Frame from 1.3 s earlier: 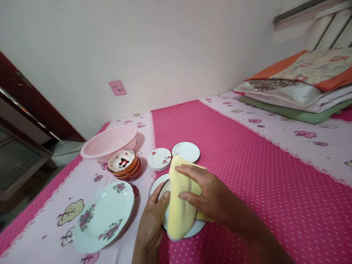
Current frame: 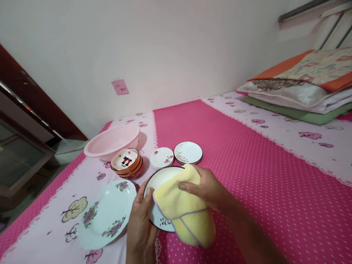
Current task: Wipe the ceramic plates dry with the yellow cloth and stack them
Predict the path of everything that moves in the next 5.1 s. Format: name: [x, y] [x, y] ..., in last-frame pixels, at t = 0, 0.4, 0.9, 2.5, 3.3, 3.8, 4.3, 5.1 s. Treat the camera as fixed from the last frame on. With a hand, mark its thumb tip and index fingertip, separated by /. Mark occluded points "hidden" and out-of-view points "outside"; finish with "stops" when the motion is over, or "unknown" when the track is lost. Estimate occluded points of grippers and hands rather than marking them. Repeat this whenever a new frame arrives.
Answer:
yellow cloth: [184, 205] [168, 207] [185, 220] [188, 203] [196, 198] [179, 168] [180, 169] [193, 175]
white plate with brown floral pattern: [169, 199] [154, 187] [170, 219] [175, 203] [177, 195] [172, 179] [174, 186] [173, 181]
left hand: [153, 187]/[149, 177] [138, 187]/[131, 180] [164, 194]/[166, 187] unknown
right hand: [179, 184]/[177, 174] [170, 185]/[166, 174] [183, 207]/[172, 193] [187, 188]/[178, 176] [195, 188]/[185, 173] [175, 183]/[180, 159] [182, 193]/[164, 180] [197, 181]/[193, 185]

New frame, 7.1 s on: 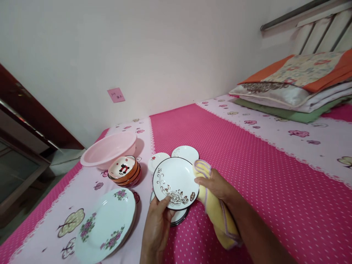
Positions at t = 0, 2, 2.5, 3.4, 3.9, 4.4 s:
yellow cloth: [216, 205] hidden [220, 187] [204, 199] [203, 194] [202, 193]
white plate with brown floral pattern: [175, 183] hidden [184, 156] stops
left hand: [170, 192]/[168, 181] [131, 194]/[134, 188] [130, 195]/[134, 188] [132, 196]/[136, 191] [145, 204]/[148, 203] [139, 262]/outside

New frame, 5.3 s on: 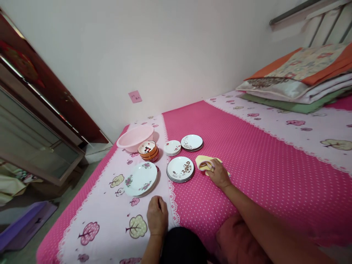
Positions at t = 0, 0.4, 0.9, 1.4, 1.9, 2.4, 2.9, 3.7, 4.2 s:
yellow cloth: [207, 164] [204, 155] [203, 157] [209, 158] [209, 158] [209, 158] [209, 158] [209, 158] [206, 161]
white plate with brown floral pattern: [180, 168] [180, 168] [180, 168] [180, 168] [180, 169] [181, 170] [181, 169] [174, 165] [171, 167]
left hand: [160, 200]/[162, 202] [160, 190]/[161, 193] [156, 163]/[156, 164] [161, 171]/[161, 171] [169, 168]/[169, 168] [164, 171]/[167, 170] [165, 171]/[167, 170] [165, 164]/[166, 159] [164, 168]/[163, 164]
right hand: [207, 170]/[206, 165] [204, 152]/[204, 153] [204, 151]/[207, 147] [193, 145]/[193, 142] [190, 162]/[193, 162] [194, 167]/[194, 165] [193, 167]/[196, 166] [185, 159]/[187, 159] [205, 151]/[207, 151]

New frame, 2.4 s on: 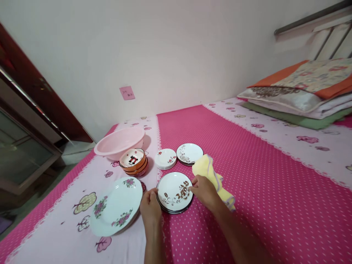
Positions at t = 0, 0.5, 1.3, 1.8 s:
white plate with brown floral pattern: [175, 191] [175, 192] [166, 188] [162, 189]
left hand: [153, 192]/[157, 190] [154, 192]/[157, 191] [154, 186]/[156, 178] [153, 189]/[152, 182]
right hand: [192, 188]/[192, 186] [191, 188]/[195, 187] [182, 180]/[184, 178] [208, 170]/[210, 168]

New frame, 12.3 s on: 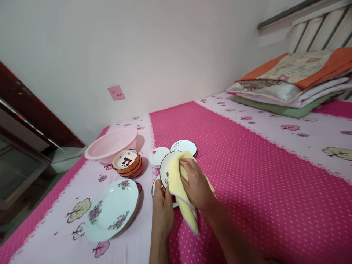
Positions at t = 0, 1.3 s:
yellow cloth: [183, 187] [201, 193]
white plate with brown floral pattern: [175, 173] [183, 183]
right hand: [179, 172]/[176, 162] [195, 163]/[191, 159]

